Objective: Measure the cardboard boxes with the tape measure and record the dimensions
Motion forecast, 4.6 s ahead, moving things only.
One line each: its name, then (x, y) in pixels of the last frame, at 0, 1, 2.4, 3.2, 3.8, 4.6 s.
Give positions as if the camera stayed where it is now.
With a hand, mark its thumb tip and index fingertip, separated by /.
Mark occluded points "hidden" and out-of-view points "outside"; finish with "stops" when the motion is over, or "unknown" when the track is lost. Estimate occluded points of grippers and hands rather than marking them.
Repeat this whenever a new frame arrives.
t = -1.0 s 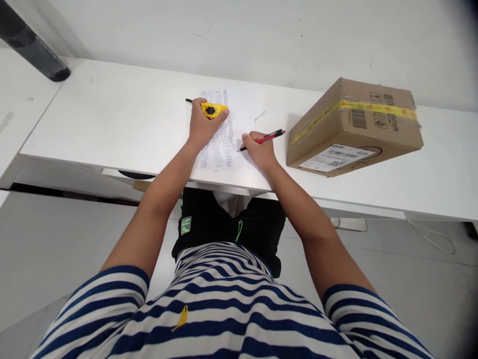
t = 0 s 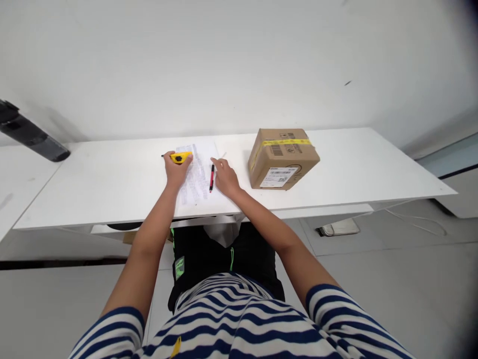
yellow tape measure: (215, 161) (327, 156) (336, 130) (288, 163) (289, 167) (331, 206)
cardboard box with yellow tape: (282, 159) (282, 159) (282, 159) (282, 159) (282, 159) (259, 152)
right hand: (218, 174)/(211, 161) (337, 171)/(327, 146) (340, 136)/(336, 129) (279, 169)/(293, 160) (282, 174)/(291, 166) (327, 205)/(311, 208)

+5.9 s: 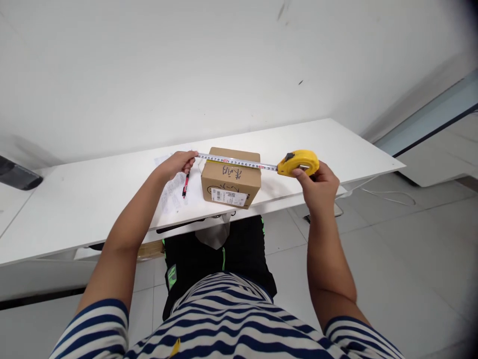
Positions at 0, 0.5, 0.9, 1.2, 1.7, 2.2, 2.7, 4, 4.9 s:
yellow tape measure: (299, 163) (279, 161) (267, 216) (203, 234) (152, 171) (162, 169) stops
red and black pen: (186, 183) (186, 183) (186, 183) (186, 183) (186, 183) (186, 193) (201, 190) stops
left hand: (201, 152)/(191, 162) (214, 161)/(203, 168) (215, 194)/(200, 207) (181, 222)/(204, 223) (133, 166)/(150, 163) (155, 160)/(158, 164) (153, 161)/(160, 163) (152, 158)/(162, 161) (151, 159)/(165, 162)
right hand: (288, 168)/(298, 161) (273, 169)/(279, 157) (254, 218)/(269, 200) (203, 239)/(201, 220) (211, 181)/(213, 170) (191, 185)/(186, 185) (188, 187)/(190, 190) (182, 190)/(191, 199) (184, 189)/(193, 198)

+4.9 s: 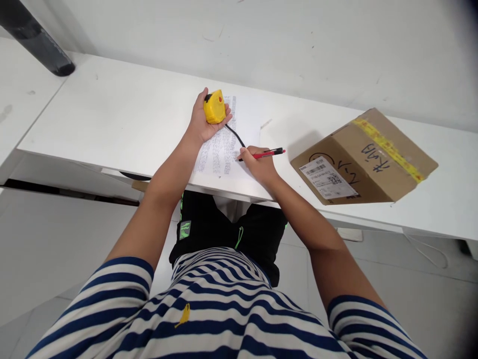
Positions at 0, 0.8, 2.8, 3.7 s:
left hand: (204, 85)/(219, 97) (213, 91)/(221, 102) unknown

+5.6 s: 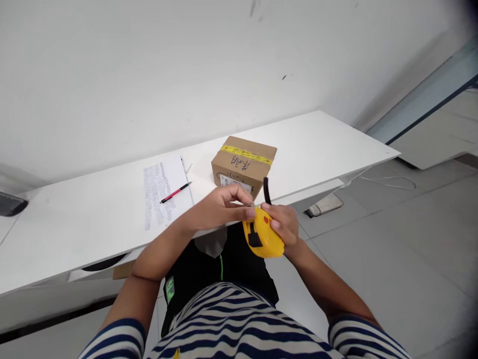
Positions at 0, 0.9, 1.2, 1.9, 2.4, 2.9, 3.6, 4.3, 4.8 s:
yellow tape measure: (263, 233) (293, 158) (305, 159) (242, 191) (251, 184) (281, 190) (294, 173) (275, 156) (268, 157)
cardboard box with yellow tape: (243, 167) (243, 167) (243, 167) (243, 167) (243, 167) (253, 165) (222, 181) stops
left hand: (257, 213)/(247, 207) (236, 147)/(222, 151) (230, 148)/(218, 157) (262, 137)/(252, 142) (263, 136)/(254, 142) (260, 167)/(254, 153) (201, 203)/(193, 182) (192, 156)/(183, 165) (205, 163)/(194, 176)

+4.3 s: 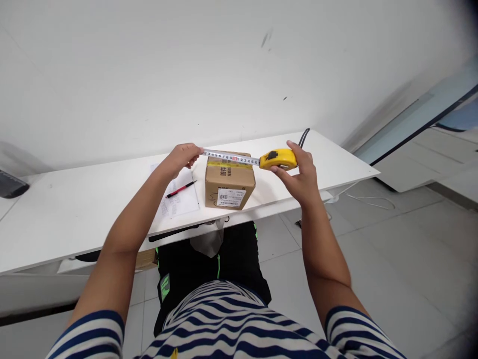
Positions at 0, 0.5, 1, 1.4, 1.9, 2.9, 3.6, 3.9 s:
yellow tape measure: (279, 159) (272, 160) (263, 218) (186, 239) (149, 176) (161, 174) stops
red and black pen: (181, 189) (181, 189) (181, 189) (181, 189) (181, 189) (189, 198) (193, 197) (193, 196)
left hand: (205, 153)/(196, 160) (215, 162)/(203, 172) (200, 192)/(189, 202) (171, 229)/(193, 230) (138, 163)/(146, 170) (166, 171)/(161, 172) stops
right hand: (269, 170)/(283, 144) (264, 169)/(271, 144) (247, 225)/(261, 199) (180, 252)/(182, 229) (196, 189)/(192, 180) (174, 198)/(176, 204) (182, 204)/(184, 207) (183, 204)/(184, 207)

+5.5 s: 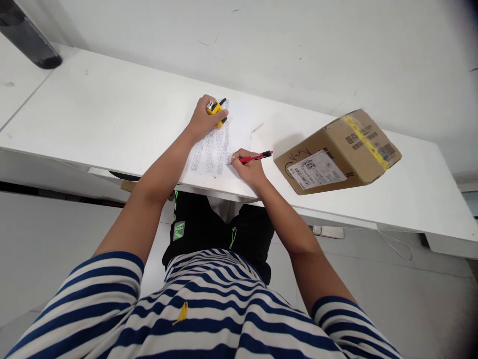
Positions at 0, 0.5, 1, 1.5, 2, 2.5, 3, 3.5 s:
yellow tape measure: hidden (216, 110) (214, 109) (203, 100) (250, 137) (345, 213) (440, 197) (421, 159)
red and black pen: (251, 158) (252, 157) (245, 158) (224, 132) (236, 128) stops
right hand: (232, 159)/(234, 164) (234, 160)/(235, 164) (240, 147)/(237, 140) (234, 144)/(238, 128) (237, 143)/(265, 115) (306, 217)/(372, 206) (440, 213)/outside (433, 171)/(455, 153)

